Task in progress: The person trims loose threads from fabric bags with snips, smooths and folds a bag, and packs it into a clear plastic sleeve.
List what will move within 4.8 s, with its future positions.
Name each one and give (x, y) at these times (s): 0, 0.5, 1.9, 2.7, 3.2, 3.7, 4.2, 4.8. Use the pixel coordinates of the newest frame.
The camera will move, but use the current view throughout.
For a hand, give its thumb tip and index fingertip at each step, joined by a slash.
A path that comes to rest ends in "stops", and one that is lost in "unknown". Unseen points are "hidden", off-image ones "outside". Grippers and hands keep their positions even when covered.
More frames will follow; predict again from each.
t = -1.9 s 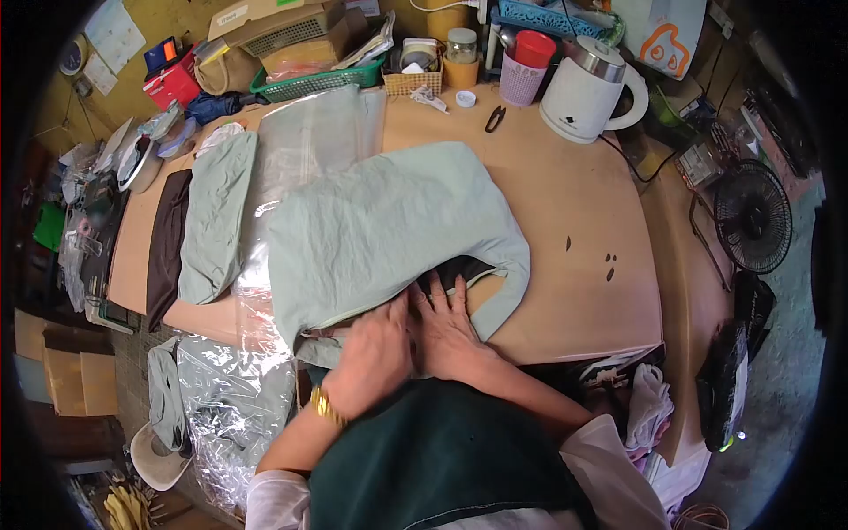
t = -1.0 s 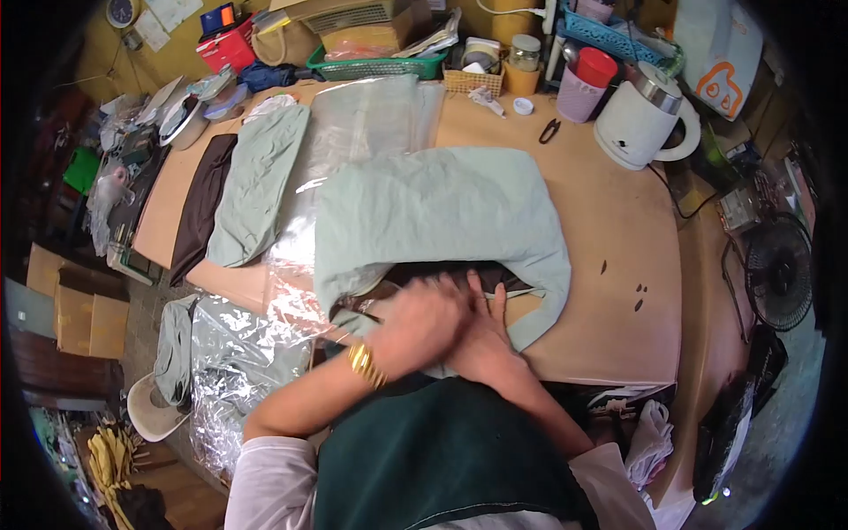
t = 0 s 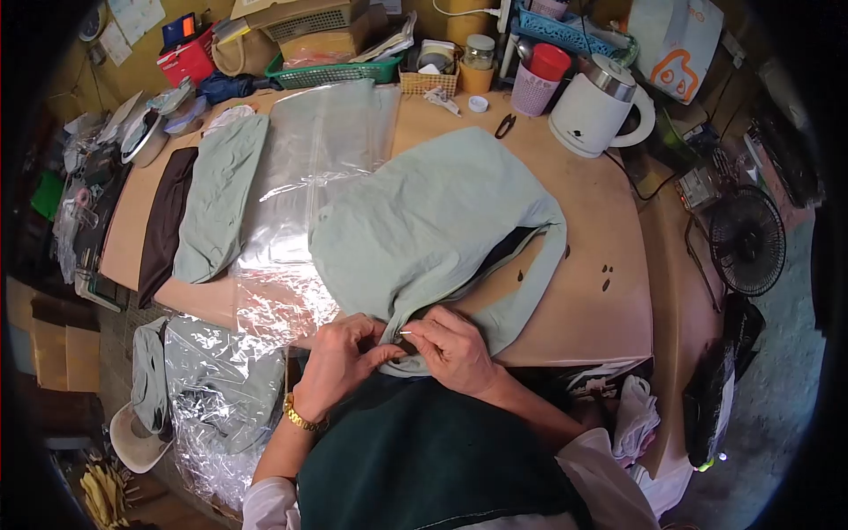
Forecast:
pale green fabric shoulder bag: (431, 225) (428, 234) (414, 258) (406, 279) (416, 283) (426, 284) (426, 294) (426, 230)
left hand: (405, 351)/(382, 344) (348, 347)/(341, 341) (333, 231)/(325, 220) (303, 253)/(297, 258) (312, 272)/(311, 264) (305, 283)/(304, 281) (319, 268)/(305, 269) (324, 264)/(315, 235)
right hand: (413, 340)/(411, 328) (562, 238)/(563, 237) (502, 207)/(512, 201) (524, 196)/(536, 193) (529, 217)/(538, 208) (545, 224)/(556, 217) (555, 213)/(553, 217) (510, 266)/(518, 219)

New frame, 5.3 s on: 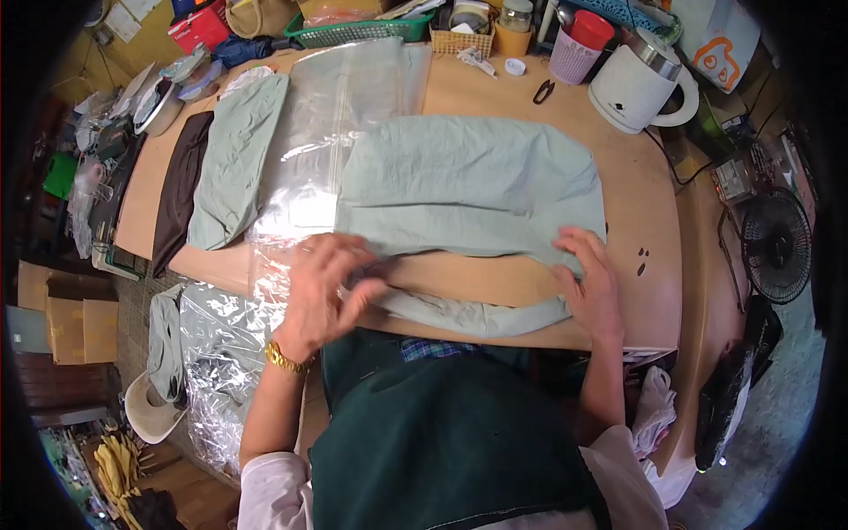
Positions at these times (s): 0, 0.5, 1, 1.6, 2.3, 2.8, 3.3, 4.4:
pale green fabric shoulder bag: (470, 196) (470, 202) (465, 172) (476, 176) (449, 219) (470, 219) (471, 228) (502, 26)
left hand: (384, 291)/(368, 256) (389, 286)/(376, 279) (420, 312)/(412, 298) (434, 254)/(446, 288) (303, 323)/(305, 334) (343, 151)/(337, 168) (348, 158)/(345, 167) outside
right hand: (547, 277)/(559, 240) (550, 281)/(556, 288) (511, 234)/(518, 240) (448, 269)/(463, 244) (562, 301)/(558, 253) (576, 161)/(580, 172) (570, 166)/(575, 180) (708, 74)/(701, 72)

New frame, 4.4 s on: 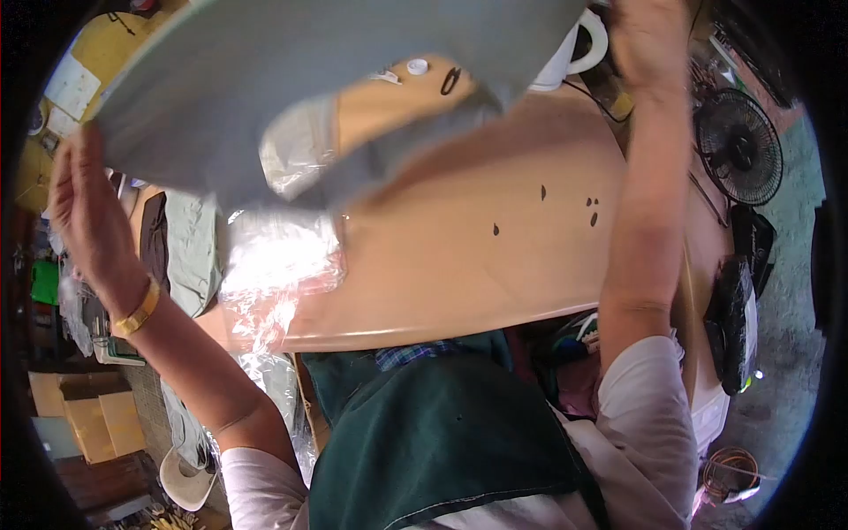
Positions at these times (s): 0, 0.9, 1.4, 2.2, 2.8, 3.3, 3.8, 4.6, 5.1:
pale green fabric shoulder bag: (318, 60) (392, 221) (406, 245) (397, 244) (414, 226) (399, 243) (405, 238) (399, 242) (412, 233)
left hand: (82, 141)/(95, 118) (291, 284)/(287, 280) (305, 292)/(296, 295) (315, 262)/(319, 267) (354, 297)/(367, 300) (314, 270)/(304, 264) (280, 262)/(288, 274) (271, 268)/(278, 287) (376, 293)/(354, 248)
right hand: outside (504, 219)/(512, 212) (514, 236)/(521, 236) (401, 216)/(413, 203) (317, 221)/(336, 223) (322, 254)/(320, 248) (519, 214)/(527, 203) (499, 200)/(504, 210) (540, 208)/(559, 185)

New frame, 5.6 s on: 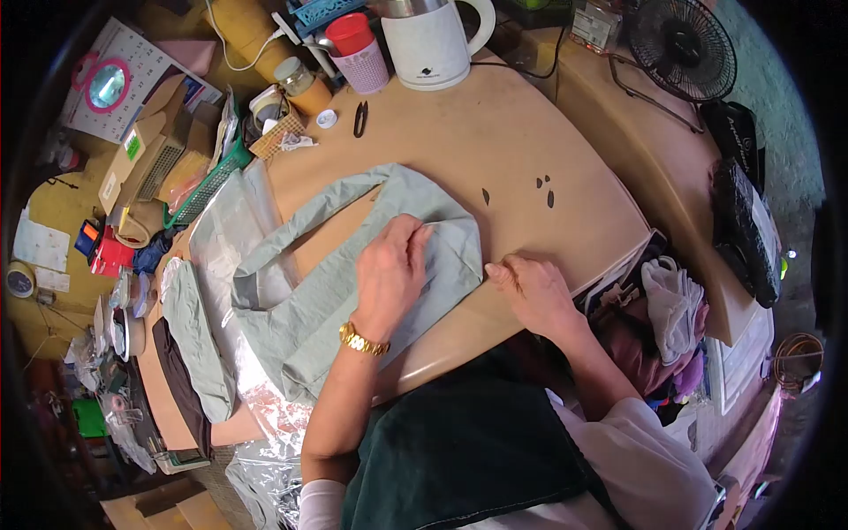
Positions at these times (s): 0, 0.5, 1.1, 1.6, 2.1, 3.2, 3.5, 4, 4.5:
pale green fabric shoulder bag: (355, 294) (361, 299) (389, 316) (379, 316) (380, 315) (386, 306) (361, 317) (352, 322) (365, 323)
left hand: (430, 232)/(418, 233) (419, 241)/(412, 246) (309, 335)/(309, 349) (498, 359)/(496, 298) (509, 331)/(510, 297) unknown
right hand: (490, 269)/(504, 277) (481, 283)/(495, 291) (470, 239)/(477, 238) (471, 233)/(482, 237) (469, 228)/(478, 233) (520, 294)/(538, 294) (431, 314)/(422, 260) (465, 244)/(460, 205) (469, 247)/(469, 238)

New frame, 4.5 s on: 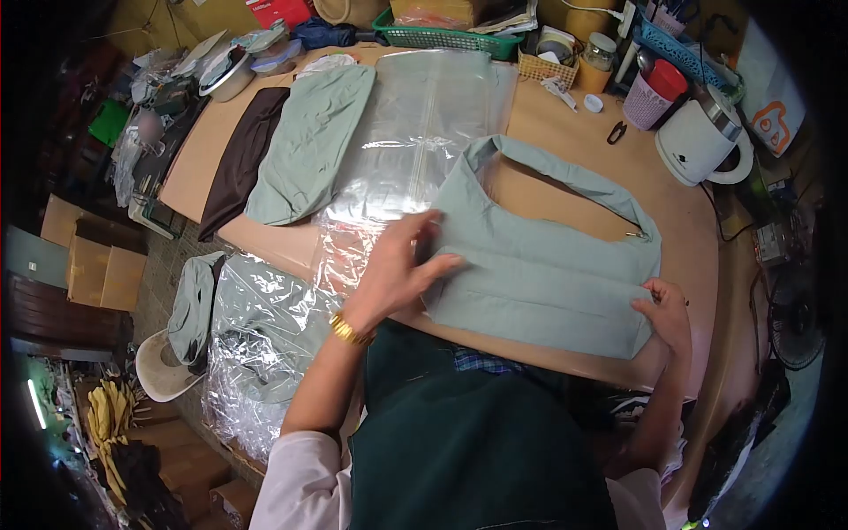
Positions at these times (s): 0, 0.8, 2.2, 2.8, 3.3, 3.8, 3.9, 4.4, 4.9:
pale green fabric shoulder bag: (543, 278) (552, 270) (554, 268) (551, 275) (557, 282) (559, 285) (579, 281) (576, 290) (589, 283)
left hand: (454, 258)/(438, 221) (438, 285)/(446, 276) (534, 288)/(517, 226) (530, 296)/(507, 235) (567, 309)/(561, 242) (565, 310)/(561, 248) (552, 314)/(561, 257) (605, 292)/(591, 256) (663, 220)/(638, 225)
right hand: (634, 299)/(640, 294) (636, 348)/(639, 346) (583, 304)/(615, 261) unknown

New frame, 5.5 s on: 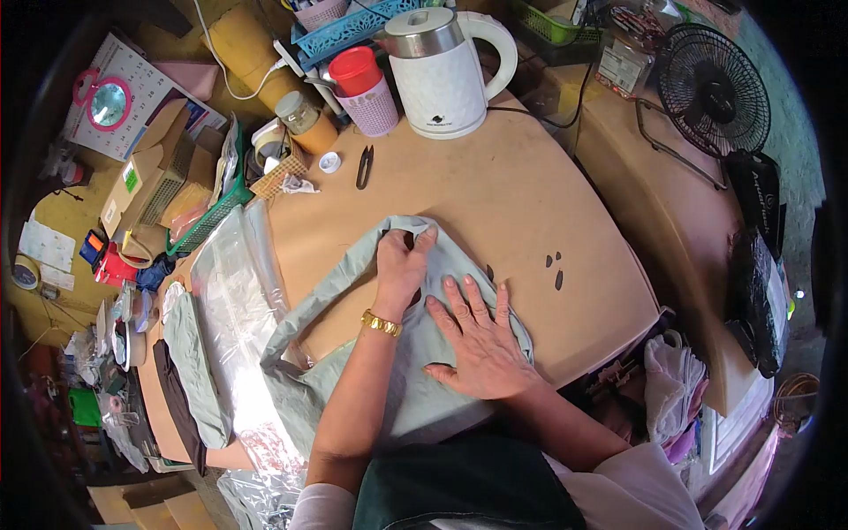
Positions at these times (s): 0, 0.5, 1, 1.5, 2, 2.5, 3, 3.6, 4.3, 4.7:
pale green fabric shoulder bag: (404, 364) (392, 369) (392, 366) (404, 367) (383, 385) (397, 398) (380, 389) (416, 343) (391, 387) (373, 399)
left hand: (431, 229)/(418, 250) (458, 306)/(456, 288) (497, 352)/(465, 284) (523, 406)/(514, 332) (497, 395)/(506, 361) (394, 437)/(370, 399) (386, 437)/(359, 396) (319, 312)/(299, 299) (277, 366)/(271, 355) (271, 381)/(252, 341)
right hand: (428, 369)/(437, 302) (438, 359)/(440, 301) (452, 259)/(464, 242) (480, 282)/(494, 278) (456, 328)/(464, 281) (371, 414)/(343, 391) (323, 313)/(305, 292) (451, 217)/(451, 181) (454, 241)/(451, 229) (430, 232)/(420, 229)

